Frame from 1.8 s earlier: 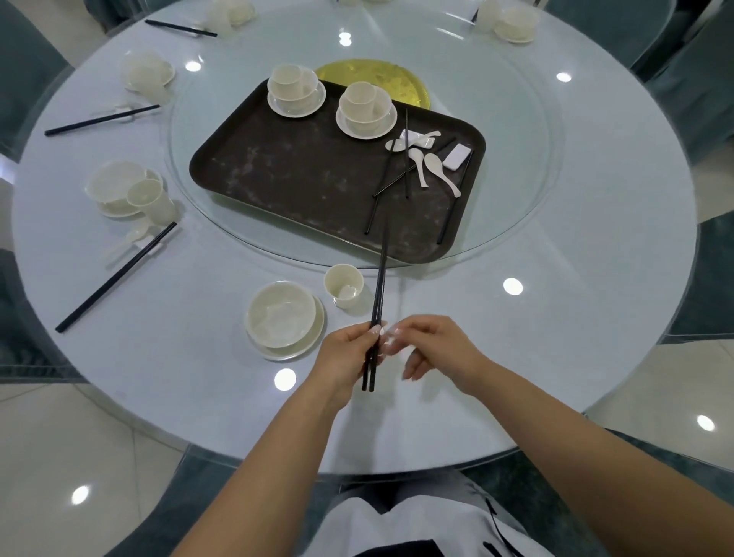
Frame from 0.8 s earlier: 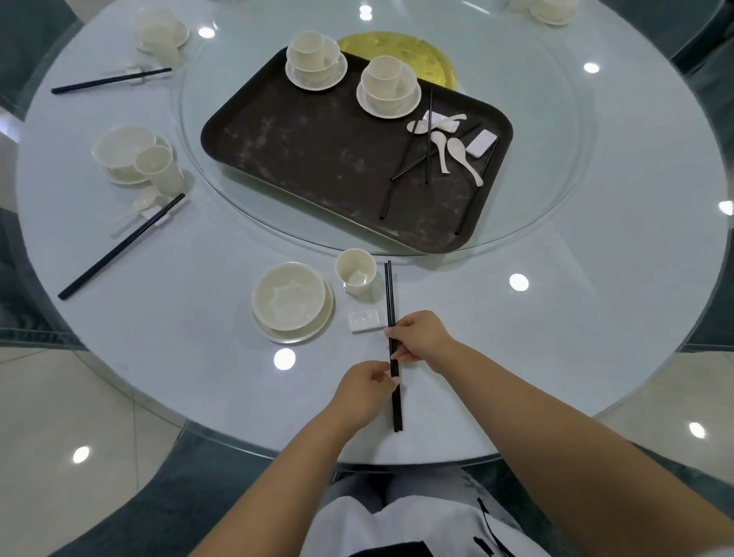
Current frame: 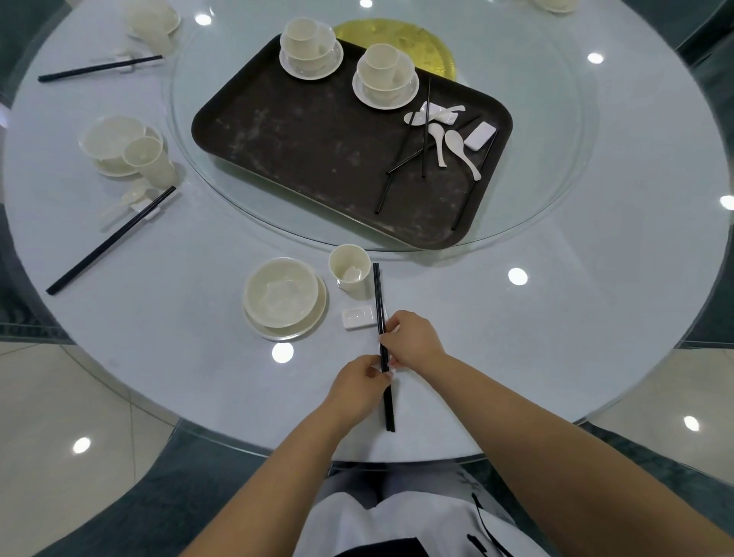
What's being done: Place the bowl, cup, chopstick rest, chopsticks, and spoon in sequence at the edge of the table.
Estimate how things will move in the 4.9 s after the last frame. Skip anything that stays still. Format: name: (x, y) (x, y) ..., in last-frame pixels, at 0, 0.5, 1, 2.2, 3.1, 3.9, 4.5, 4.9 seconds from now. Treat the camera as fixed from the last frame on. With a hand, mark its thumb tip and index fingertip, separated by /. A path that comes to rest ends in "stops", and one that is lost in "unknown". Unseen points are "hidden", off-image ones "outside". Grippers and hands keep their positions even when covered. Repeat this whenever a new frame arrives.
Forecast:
white ceramic spoon: (460, 152) (460, 152) (460, 152) (454, 157) (380, 296) (356, 325) stops
left hand: (387, 367)/(387, 357) (385, 369)/(387, 378) (381, 270)/(388, 273) (386, 215)/(395, 214) (382, 310)/(388, 329) (355, 338)/(359, 355) stops
right hand: (387, 336)/(387, 334) (387, 335)/(390, 333) (439, 222)/(441, 228) (470, 182)/(474, 186) (381, 330)/(391, 336) (359, 350)/(366, 361) (361, 348)/(362, 357) (361, 348)/(361, 357)

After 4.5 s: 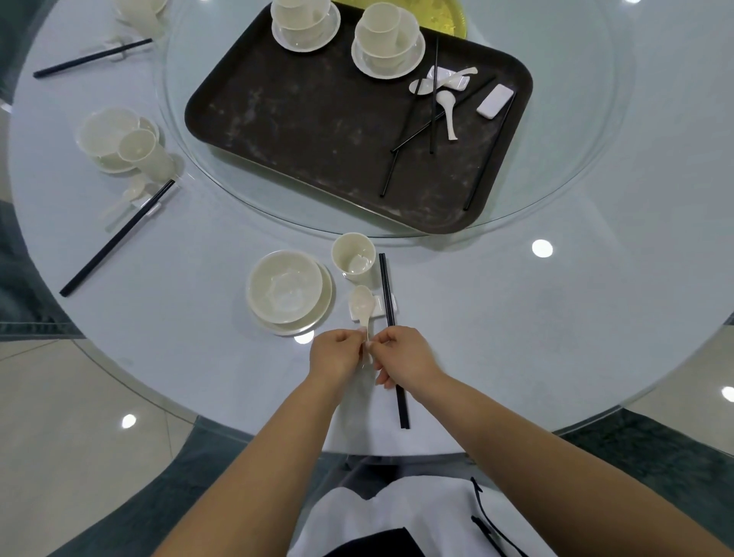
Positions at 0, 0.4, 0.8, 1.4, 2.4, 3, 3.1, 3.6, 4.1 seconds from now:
left hand: (359, 329)/(363, 352) (361, 331)/(363, 352) (359, 330)/(362, 354) (327, 326)/(337, 335) outside outside outside outside outside
right hand: (369, 341)/(370, 350) (368, 341)/(369, 351) (377, 337)/(377, 347) (415, 331)/(412, 340) outside outside outside outside outside

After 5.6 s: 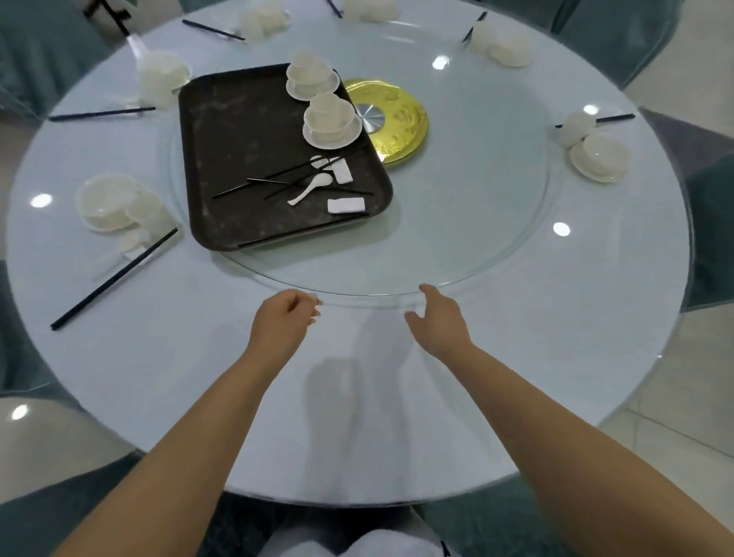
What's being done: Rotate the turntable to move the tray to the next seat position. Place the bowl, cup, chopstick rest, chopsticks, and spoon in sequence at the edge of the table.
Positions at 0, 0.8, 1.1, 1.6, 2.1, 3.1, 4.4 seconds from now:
dark brown serving tray: (275, 154) (280, 166) (297, 181) (321, 192) (352, 191) (378, 188) (374, 187)
white bowl with saucer: (331, 125) (331, 125) (331, 125) (331, 125) (331, 125) (331, 125) (372, 146)
small white cup: (326, 111) (326, 111) (326, 111) (326, 111) (326, 111) (326, 111) (367, 135)
left hand: (309, 293)/(319, 305) (300, 246)/(306, 256) (304, 241)/(310, 250) (325, 249)/(324, 253) (338, 244)/(338, 243) (346, 233)/(346, 238) (357, 154)/(352, 140)
right hand: (408, 310)/(421, 288) (400, 292)/(427, 269) (436, 270)/(468, 257) (432, 270)/(460, 260) (454, 266)/(483, 267) (459, 219)/(487, 201) (400, 142)/(393, 132)

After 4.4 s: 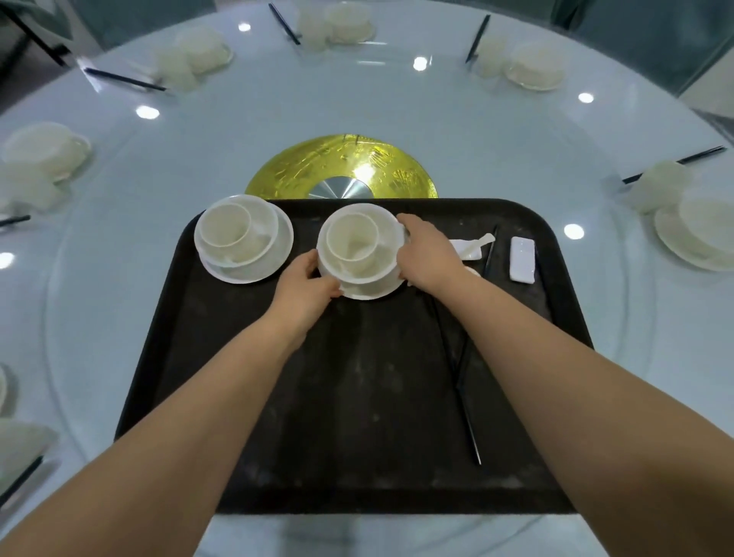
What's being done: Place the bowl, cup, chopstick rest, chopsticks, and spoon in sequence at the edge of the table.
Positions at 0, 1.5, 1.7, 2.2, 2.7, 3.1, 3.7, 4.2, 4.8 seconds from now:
white bowl with saucer: (362, 253) outside outside outside outside outside outside outside outside
small white cup: (353, 240) outside outside outside outside outside outside stops
left hand: (340, 281)/(330, 250) outside outside outside outside outside outside outside outside
right hand: (407, 252)/(393, 231) outside outside outside outside outside outside outside outside

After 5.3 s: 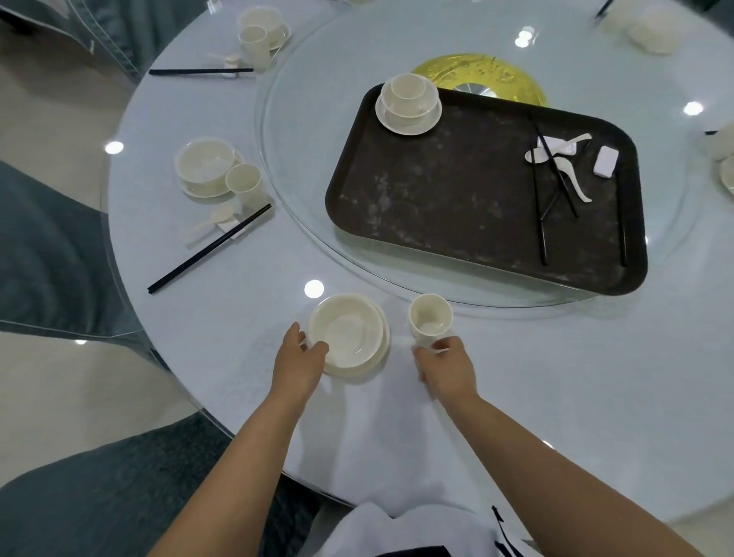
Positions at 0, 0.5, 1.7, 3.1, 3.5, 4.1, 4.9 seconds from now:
small white cup: (430, 318) (419, 310) stops
white rectangular chopstick rest: (606, 162) (606, 162) (606, 162) (569, 206) (492, 279) (438, 383) (416, 373)
left hand: (321, 343)/(293, 323) (322, 336)/(296, 315) (462, 232)/(463, 223) (475, 238)/(479, 228) (472, 271)/(476, 275) (417, 379)/(422, 393) (395, 373)/(389, 400)
right hand: (416, 347)/(432, 348) (407, 325)/(426, 312) (606, 193)/(604, 197) (572, 218)/(569, 222) (501, 293)/(494, 297) (457, 387)/(458, 382) (436, 374)/(434, 369)

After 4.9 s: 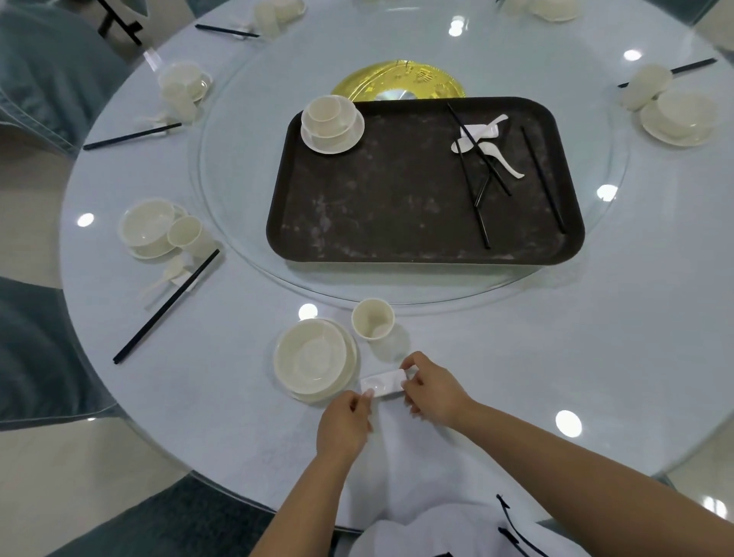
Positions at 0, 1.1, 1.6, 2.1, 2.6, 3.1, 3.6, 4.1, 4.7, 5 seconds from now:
pair of black chopsticks: (477, 175) (477, 175) (474, 157) (462, 184) (460, 182) (441, 210) (417, 256) (424, 335) (410, 365) (409, 391)
left hand: (365, 386)/(366, 414) (403, 270)/(427, 306) (398, 240)/(420, 272) (409, 244)/(429, 277) (395, 258)/(415, 284) (410, 271)/(424, 281) (432, 269)/(443, 280) (435, 367)/(450, 371) (415, 417)/(426, 414) (407, 437)/(411, 436)
right hand: (406, 378)/(403, 374) (511, 196)/(510, 197) (503, 184)/(505, 183) (477, 226)/(484, 224) (478, 229)/(476, 230) (458, 245)/(460, 248) (435, 304)/(437, 308) (413, 281)/(409, 294) (404, 320)/(403, 320) (409, 358)/(414, 348)

